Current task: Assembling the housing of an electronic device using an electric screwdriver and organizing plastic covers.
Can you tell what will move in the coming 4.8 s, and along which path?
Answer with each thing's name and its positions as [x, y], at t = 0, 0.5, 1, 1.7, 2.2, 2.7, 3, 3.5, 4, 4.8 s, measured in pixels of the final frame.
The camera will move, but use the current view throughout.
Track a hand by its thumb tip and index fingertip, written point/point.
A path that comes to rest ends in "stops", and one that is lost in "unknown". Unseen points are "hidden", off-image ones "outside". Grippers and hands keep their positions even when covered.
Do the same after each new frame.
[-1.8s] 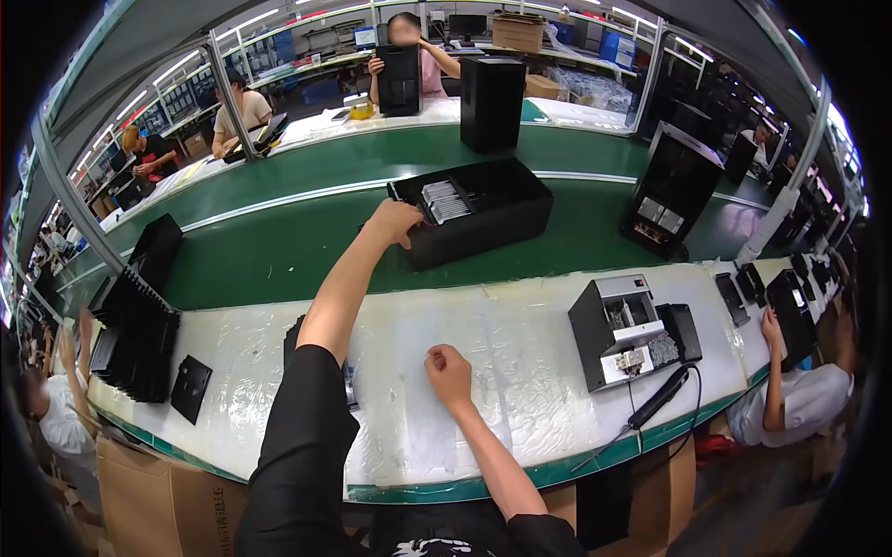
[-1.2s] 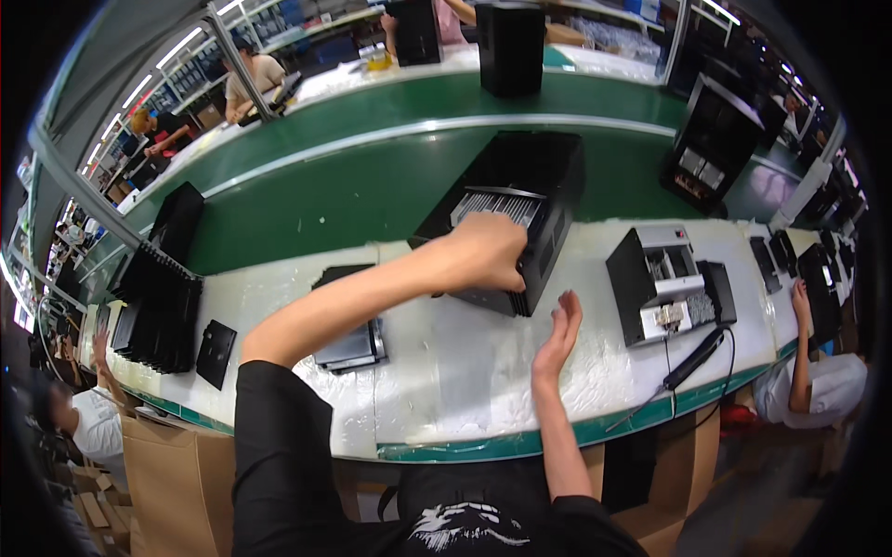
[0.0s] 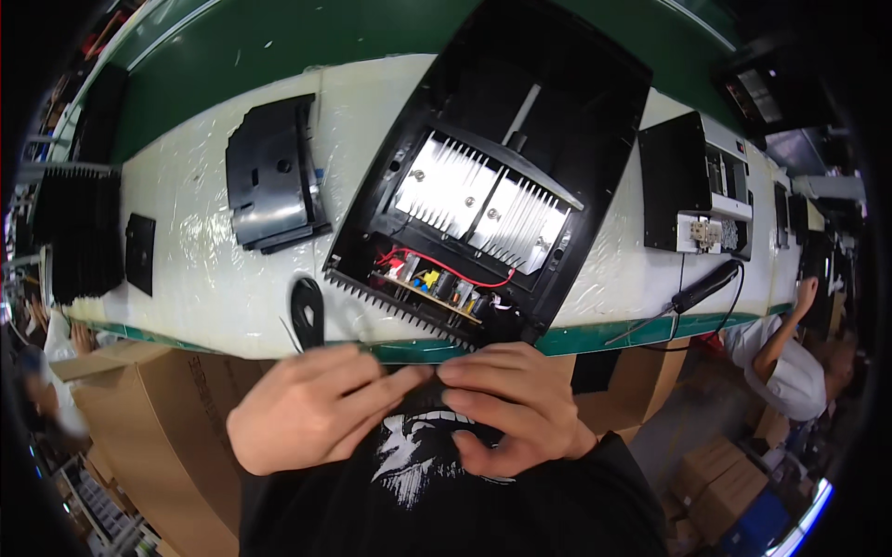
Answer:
black device housing with heat sinks: [491, 181] [491, 181] [491, 181] [495, 184] [498, 192] [499, 189] [499, 187] [500, 189] [498, 185] [497, 201]
bundled black power cord: [307, 313] [561, 162] [711, 281] [694, 419] [655, 386] hidden hidden hidden hidden hidden
left hand: [382, 404]/[412, 373] [549, 348]/[537, 339] [578, 439]/[591, 409] [550, 345]/[568, 324] [522, 347]/[542, 320] [513, 348]/[527, 324] [503, 347]/[520, 324] [496, 338]/[519, 326] [499, 334]/[519, 319] [369, 270]/[366, 215]
right hand: [456, 426]/[456, 386] [692, 325]/[598, 186] [747, 293]/[684, 100] [700, 436]/[722, 425] [682, 389]/[676, 375] [550, 388]/[568, 376] [528, 356]/[537, 385] [532, 352]/[552, 381] [537, 349]/[536, 359] [592, 270]/[589, 234]

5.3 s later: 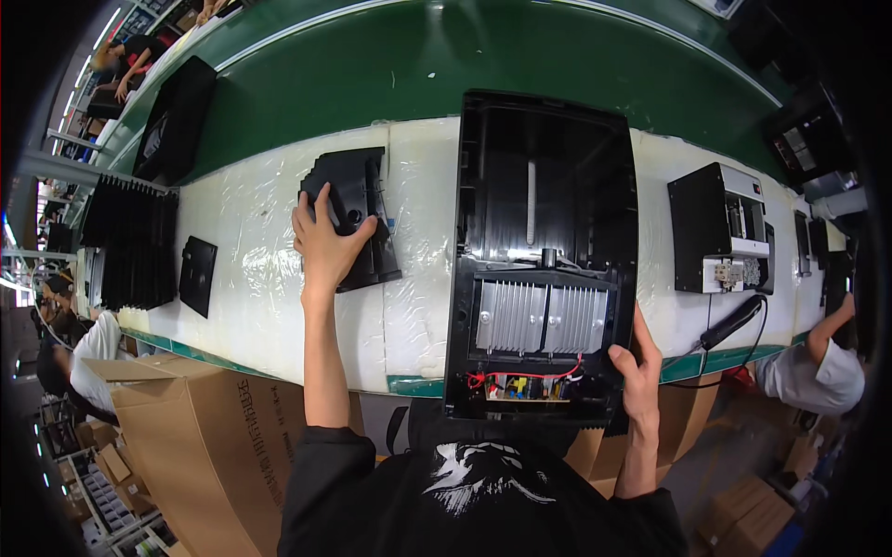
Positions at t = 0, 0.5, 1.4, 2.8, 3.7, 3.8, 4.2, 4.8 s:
curved black plastic cover: [348, 216] [474, 204] [585, 176] [531, 232] [537, 237] [534, 239] [561, 239] [561, 239]
left hand: [372, 224]/[324, 186] [480, 420]/[331, 187] [460, 283]/[449, 219] [462, 288]/[454, 225] [460, 290]/[458, 235] [459, 290]/[457, 235] [454, 294]/[459, 237] [448, 295]/[454, 238]
right hand: [614, 348]/[627, 296] [504, 440]/[541, 333] [642, 223]/[665, 187] [576, 237]/[576, 224] [590, 249]/[573, 231] [590, 254]/[572, 233] [755, 279]/[758, 262] [729, 315]/[735, 316]

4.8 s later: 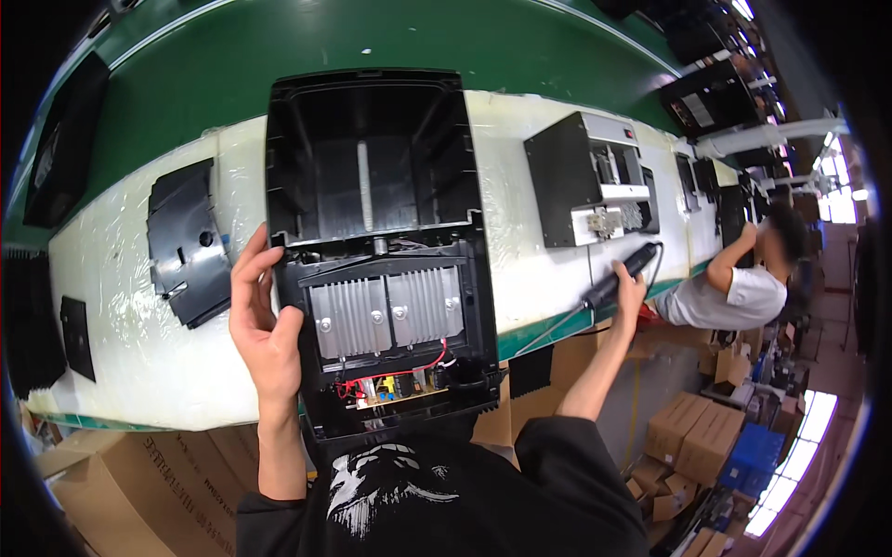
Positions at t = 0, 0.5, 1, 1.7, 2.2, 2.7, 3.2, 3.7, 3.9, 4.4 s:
black device housing with heat sinks: [379, 253] [376, 251] [380, 253] [393, 259] [405, 252] stops
black electric screwdriver: [619, 277] [755, 335] [746, 261] [723, 229] [748, 467] [650, 470] [633, 448] [632, 448] [630, 426] [624, 425]
left hand: [288, 309]/[279, 247] [278, 318]/[273, 251] [280, 318]/[278, 253] [312, 351]/[300, 282] [321, 328]/[321, 280] [321, 328]/[322, 283] [316, 328]/[318, 289] [319, 334]/[317, 290] [319, 332]/[319, 296] [320, 329]/[324, 300]
right hand: [616, 264]/[623, 264] [783, 355]/[776, 312] [785, 290]/[779, 221] [775, 220]/[744, 167] [752, 523]/[752, 516] [674, 504]/[622, 469] [745, 424]/[615, 428] [645, 546]/[724, 415] [660, 525]/[725, 391] [647, 505]/[675, 406]

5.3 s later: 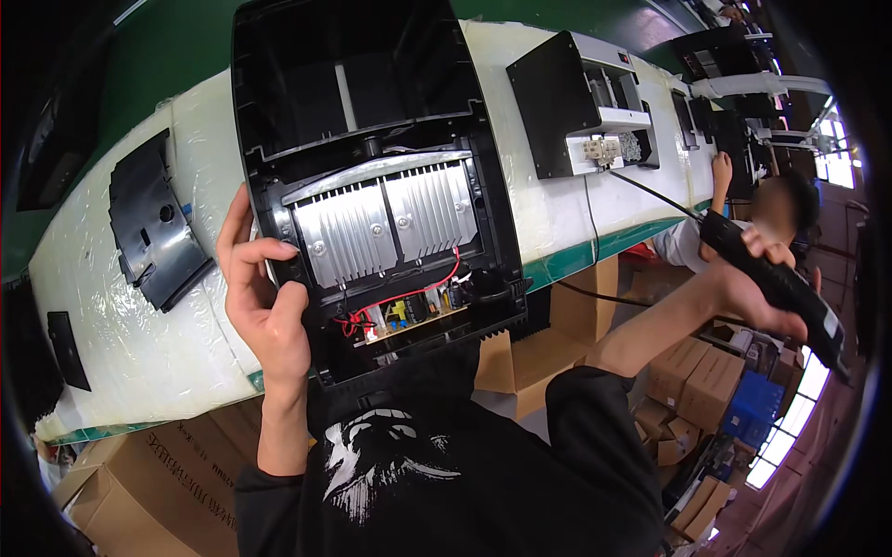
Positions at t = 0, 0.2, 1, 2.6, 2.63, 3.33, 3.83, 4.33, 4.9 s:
black device housing with heat sinks: [374, 174] [376, 174] [360, 186] [344, 195] [343, 193] [333, 198] [348, 195] [357, 218] [362, 211]
black electric screwdriver: [771, 281] [763, 244] [768, 154] [487, 490] [483, 490] [391, 514] [696, 477] [761, 289] [738, 103]
left hand: [290, 286]/[289, 254] [290, 286]/[289, 254] [303, 296]/[291, 265] [317, 280]/[324, 260] [318, 279]/[324, 260] [327, 276]/[330, 277] [301, 300]/[302, 283] [276, 336]/[264, 322] [282, 332]/[265, 335]
right hand: [792, 355]/[812, 263] [791, 308]/[798, 219] [816, 165]/[779, 107] [639, 515]/[507, 519] [637, 518]/[497, 521] outside [718, 552]/[783, 492] [779, 358]/[787, 261] [784, 94]/[748, 62]

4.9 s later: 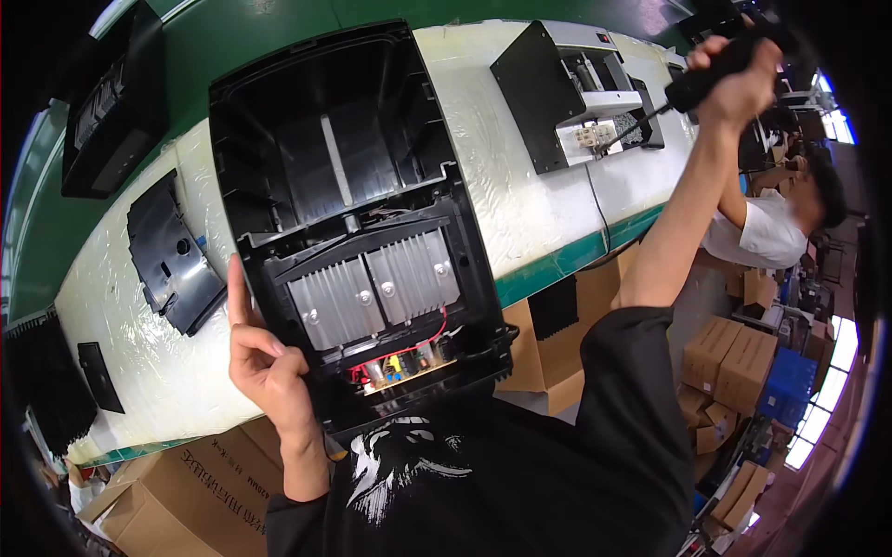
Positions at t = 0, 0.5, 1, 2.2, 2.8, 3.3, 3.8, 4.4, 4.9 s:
black electric screwdriver: [725, 67] [785, 131] [801, 186] [589, 110] [569, 101] [770, 254] [772, 228] [697, 34] [711, 35]
left hand: [292, 348]/[275, 352] [307, 350]/[290, 348] [305, 342]/[300, 345] [304, 349]/[293, 360] [308, 353]/[290, 363] [306, 351]/[286, 354] [292, 348]/[280, 356] [296, 344]/[285, 351] [275, 304]/[269, 300]

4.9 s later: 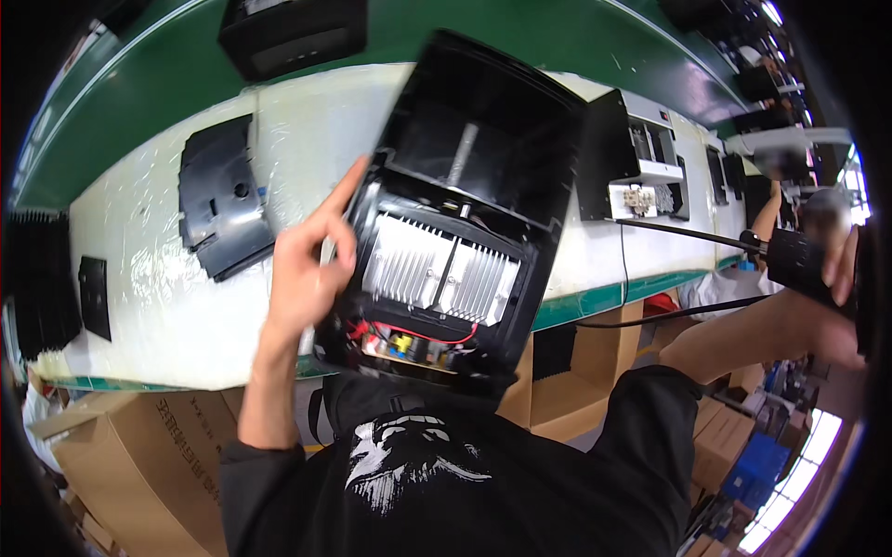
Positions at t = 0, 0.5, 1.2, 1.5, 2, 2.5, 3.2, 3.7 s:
black device housing with heat sinks: [453, 223] [449, 280] [436, 278] stops
black electric screwdriver: [755, 133] [784, 156] [592, 110] [586, 104] [564, 107] [560, 98] [536, 114] [562, 64]
left hand: [338, 270]/[337, 263] [350, 218]/[393, 182] [353, 218]/[385, 188] [359, 217]/[391, 188] [368, 213]/[385, 190] [362, 219]/[392, 189] [360, 216]/[389, 193] [356, 209]/[389, 185]

